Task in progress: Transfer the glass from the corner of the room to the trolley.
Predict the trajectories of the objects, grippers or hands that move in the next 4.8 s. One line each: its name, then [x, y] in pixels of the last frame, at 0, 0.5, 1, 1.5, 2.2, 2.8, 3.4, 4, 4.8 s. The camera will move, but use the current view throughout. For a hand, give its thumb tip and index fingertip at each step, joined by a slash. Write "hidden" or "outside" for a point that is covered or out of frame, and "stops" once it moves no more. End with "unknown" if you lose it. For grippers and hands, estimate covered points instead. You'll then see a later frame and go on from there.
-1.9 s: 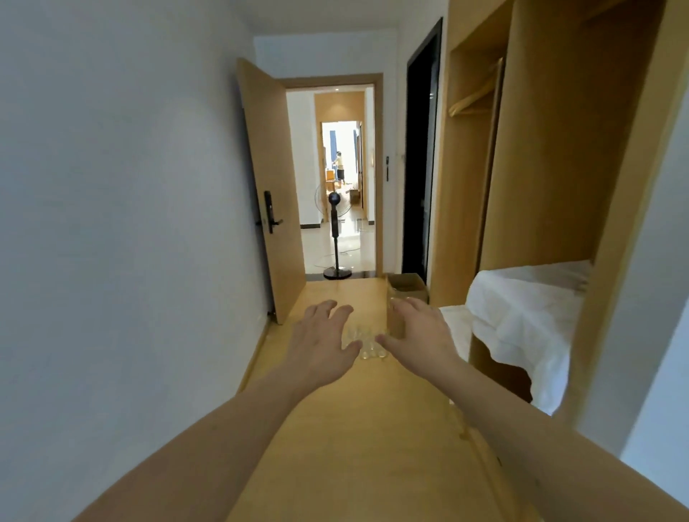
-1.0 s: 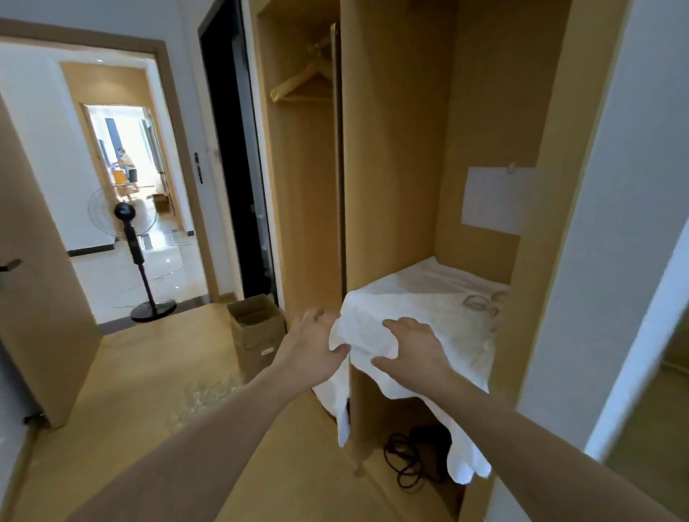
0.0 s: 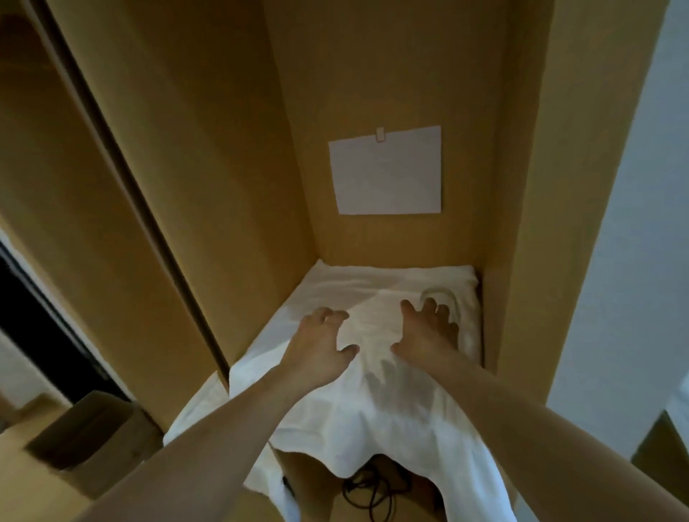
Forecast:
dimpled glass mug: [439, 305] [439, 305] [439, 305] [417, 319] [372, 354] outside hidden hidden hidden
smooth clear glass tumbler: [427, 337] [427, 337] [427, 337] [431, 347] [422, 459] outside hidden hidden hidden
left hand: [358, 343]/[345, 310] [400, 314]/[402, 289] [436, 303]/[445, 278] [409, 328]/[417, 294] [354, 385]/[362, 334] outside unknown
right hand: [396, 344]/[404, 313] [418, 351]/[412, 316] [414, 355]/[425, 313] [404, 360]/[426, 322] [376, 444]/[427, 439] outside unknown

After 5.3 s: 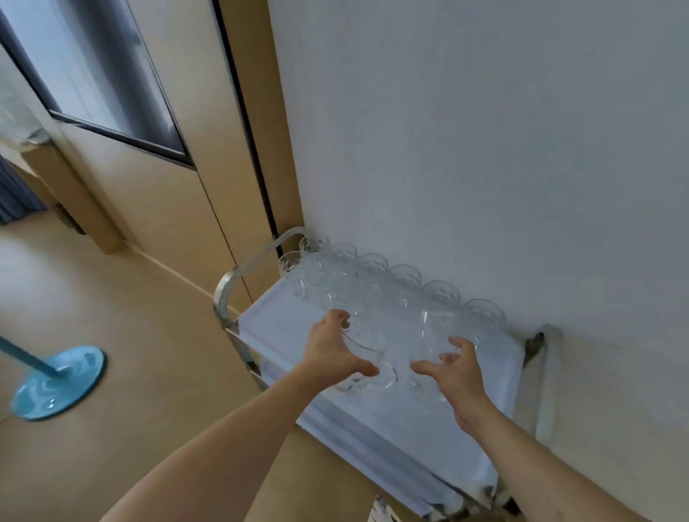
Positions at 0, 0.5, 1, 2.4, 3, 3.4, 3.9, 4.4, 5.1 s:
dimpled glass mug: [360, 357] [384, 352] [386, 320] [393, 312] stops
smooth clear glass tumbler: [435, 350] [436, 352] [429, 321] [326, 362] [303, 461] [326, 481] [331, 409] [326, 381] [325, 335]
left hand: [377, 369]/[348, 315] [372, 368]/[385, 313] [379, 331]/[395, 291] [295, 333]/[300, 308] [265, 428]/[277, 392] [303, 454]/[311, 423] [304, 399]/[305, 379] [305, 377]/[306, 361] [300, 368]/[302, 358]
right hand: [409, 364]/[443, 337] [405, 365]/[445, 342] [405, 331]/[443, 314] [299, 369]/[343, 356] [272, 459]/[328, 447] [301, 482]/[345, 469] [310, 415]/[342, 403] [311, 392]/[337, 377] [311, 344]/[334, 332]

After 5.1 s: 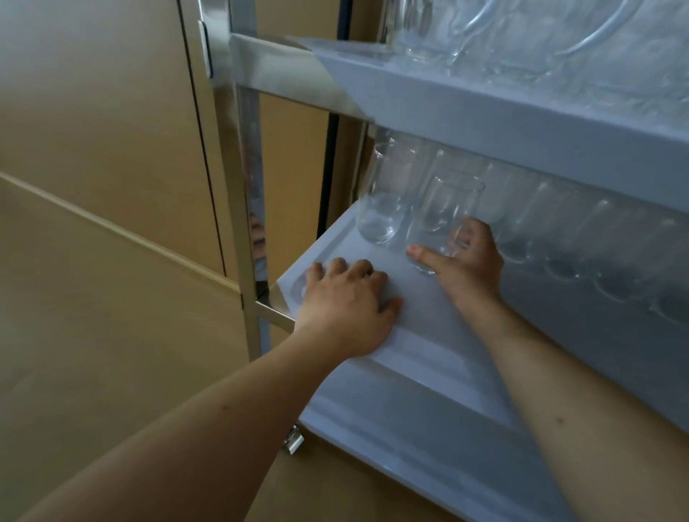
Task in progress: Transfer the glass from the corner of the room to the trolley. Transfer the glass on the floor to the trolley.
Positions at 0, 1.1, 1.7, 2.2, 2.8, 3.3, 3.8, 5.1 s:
left hand: [398, 295]/[382, 282] [458, 345]/[425, 309] unknown
right hand: [408, 246]/[456, 220] [493, 392]/[515, 344] unknown

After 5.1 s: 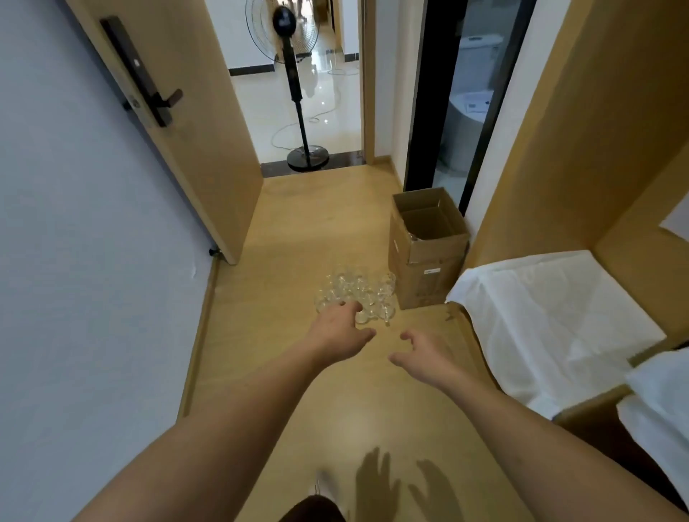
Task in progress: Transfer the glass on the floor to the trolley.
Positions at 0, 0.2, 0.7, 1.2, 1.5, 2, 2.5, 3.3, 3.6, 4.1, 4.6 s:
dimpled glass mug: [363, 314] [363, 314] [363, 314] [363, 314] [363, 314] [363, 314] [358, 311] [358, 268] [320, 177] [242, 50] [102, 109]
dimpled glass mug: [385, 312] [385, 312] [385, 312] [385, 312] [385, 312] [385, 312] [387, 307] [389, 257] [362, 167] [309, 42] [202, 67]
left hand: [375, 327]/[358, 305] [358, 287]/[346, 275] [362, 253]/[352, 256] [392, 275]/[384, 279] [384, 301]/[380, 302] [380, 307]/[380, 308] [379, 308]/[382, 307] [358, 249]/[365, 257] [318, 158]/[325, 162] [245, 27]/[258, 34] [124, 64]/[146, 77]
right hand: [387, 353]/[402, 334] [377, 315]/[392, 303] [377, 278]/[390, 277] [393, 290]/[399, 292] [386, 315]/[392, 318] [380, 316]/[384, 320] [383, 316]/[382, 318] [387, 256]/[389, 262] [366, 158]/[363, 172] [321, 32]/[327, 42] [216, 62]/[231, 66]

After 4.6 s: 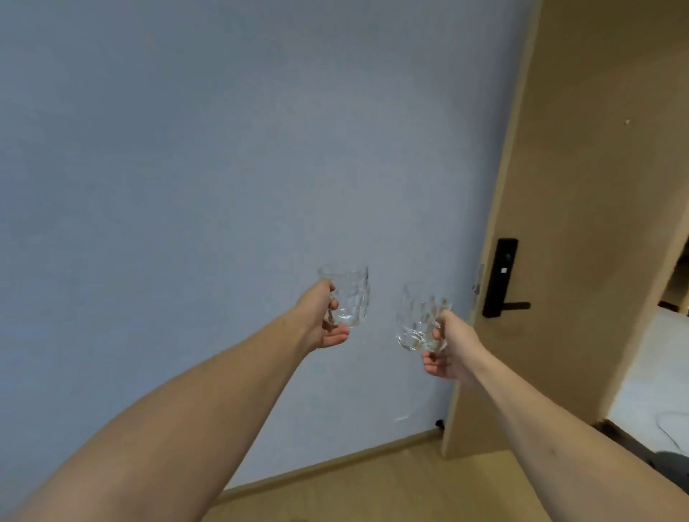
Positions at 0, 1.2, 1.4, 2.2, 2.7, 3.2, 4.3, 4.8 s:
dimpled glass mug: [346, 295] outside outside hidden outside outside outside outside
dimpled glass mug: [422, 317] outside outside outside outside outside outside outside
left hand: [335, 289]/[336, 303] outside outside unknown
right hand: [435, 322]/[440, 335] outside outside outside outside outside outside outside

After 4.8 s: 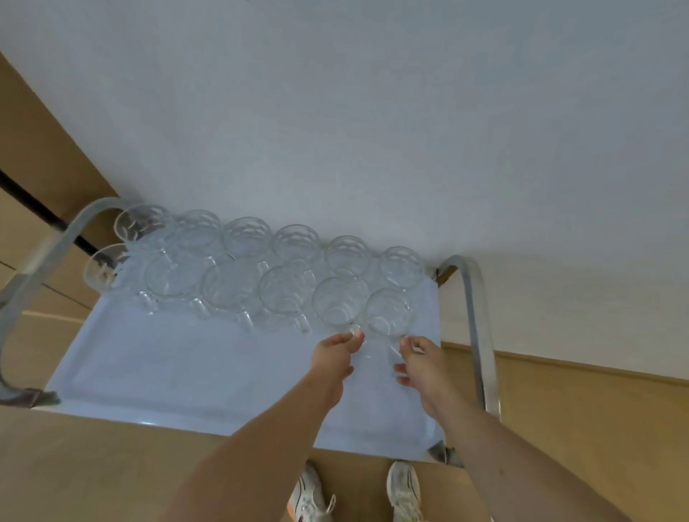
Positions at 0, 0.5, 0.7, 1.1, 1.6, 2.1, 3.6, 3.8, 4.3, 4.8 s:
left hand: [365, 332]/[362, 338] [358, 332]/[355, 338] [413, 333]/[414, 341] outside outside outside outside outside outside outside
right hand: [403, 338]/[401, 340] [415, 340]/[427, 327] [470, 344]/[479, 324] outside outside outside outside outside outside outside

